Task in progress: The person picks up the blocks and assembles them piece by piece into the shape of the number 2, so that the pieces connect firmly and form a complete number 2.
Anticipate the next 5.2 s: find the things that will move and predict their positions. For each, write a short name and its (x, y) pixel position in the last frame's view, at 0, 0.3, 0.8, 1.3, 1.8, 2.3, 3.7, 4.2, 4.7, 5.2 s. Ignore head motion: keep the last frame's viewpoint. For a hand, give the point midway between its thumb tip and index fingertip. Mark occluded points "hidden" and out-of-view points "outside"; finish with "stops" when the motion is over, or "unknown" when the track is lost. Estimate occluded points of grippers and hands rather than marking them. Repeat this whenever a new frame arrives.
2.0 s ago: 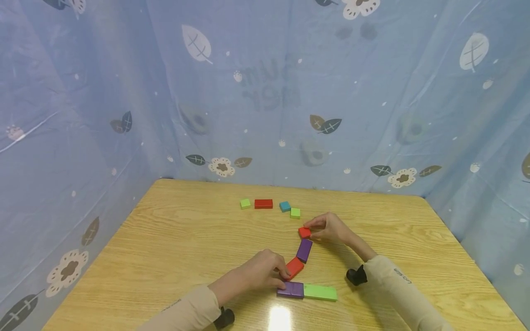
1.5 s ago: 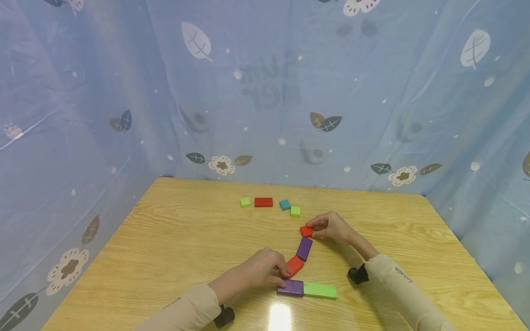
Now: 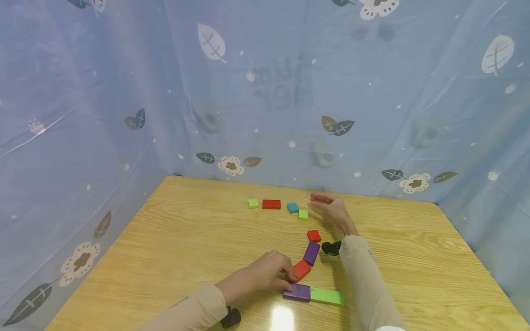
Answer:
small green square block: (303, 214) (303, 214) (304, 215) (304, 212) (308, 212) (312, 214) (309, 222) stops
right hand: (315, 199) (313, 202) (308, 213) (308, 214) (312, 212) (316, 214) (312, 222) (308, 225) (309, 226) (314, 212)

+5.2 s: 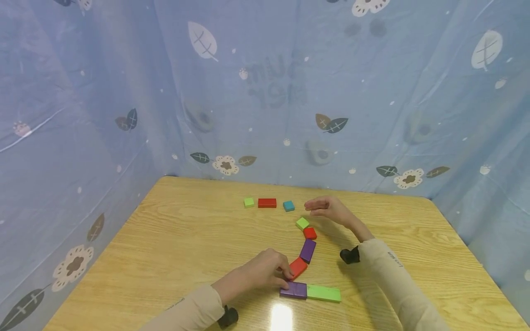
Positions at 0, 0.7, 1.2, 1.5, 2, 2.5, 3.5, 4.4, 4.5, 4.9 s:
small blue square block: (289, 206) (289, 206) (289, 206) (287, 206) (288, 204) (292, 195) (290, 197) (294, 210) stops
right hand: (310, 210) (306, 190) (296, 198) (293, 202) (292, 207) (295, 197) (294, 199) (298, 212) (297, 213) (295, 216)

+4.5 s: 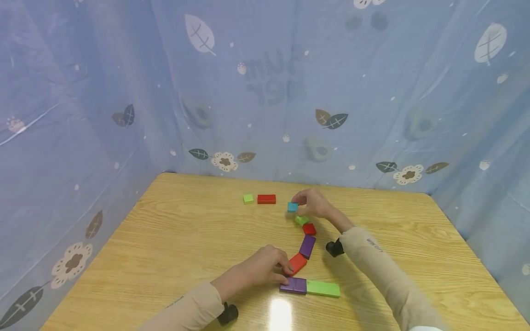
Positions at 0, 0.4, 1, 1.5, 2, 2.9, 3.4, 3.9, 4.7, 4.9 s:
dark red rectangular block: (267, 199) (267, 199) (267, 199) (267, 199) (267, 199) (267, 199) (267, 199) (265, 198) (267, 192) (270, 188)
right hand: (296, 210) (294, 213) (292, 215) (293, 215) (294, 215) (293, 187) (282, 187) (274, 199) (276, 194) (278, 191)

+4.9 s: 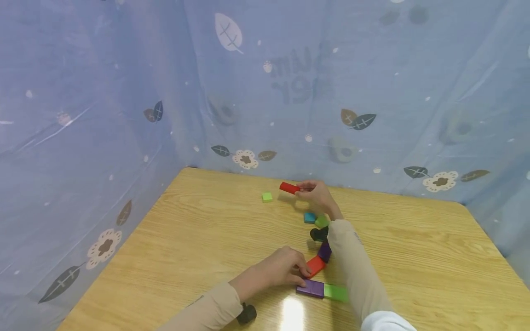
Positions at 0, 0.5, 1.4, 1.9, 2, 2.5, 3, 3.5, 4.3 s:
dark red rectangular block: (290, 188) (298, 189) (294, 212) (294, 217) stops
right hand: (298, 192) (307, 193) (303, 214) (302, 217) (302, 218) (302, 219) (333, 216) (371, 291) (353, 302)

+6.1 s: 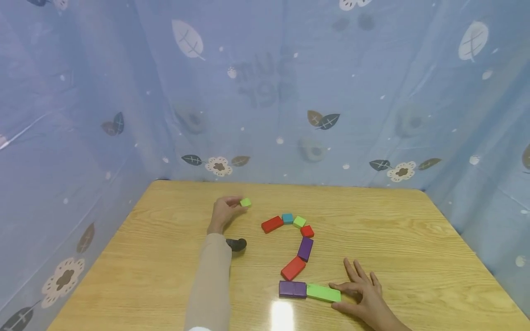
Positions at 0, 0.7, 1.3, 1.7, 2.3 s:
small green square block: (245, 202) (230, 203) (240, 227) (251, 229) (260, 232)
left hand: (246, 205) (231, 206) (241, 231) (253, 234) (261, 236)

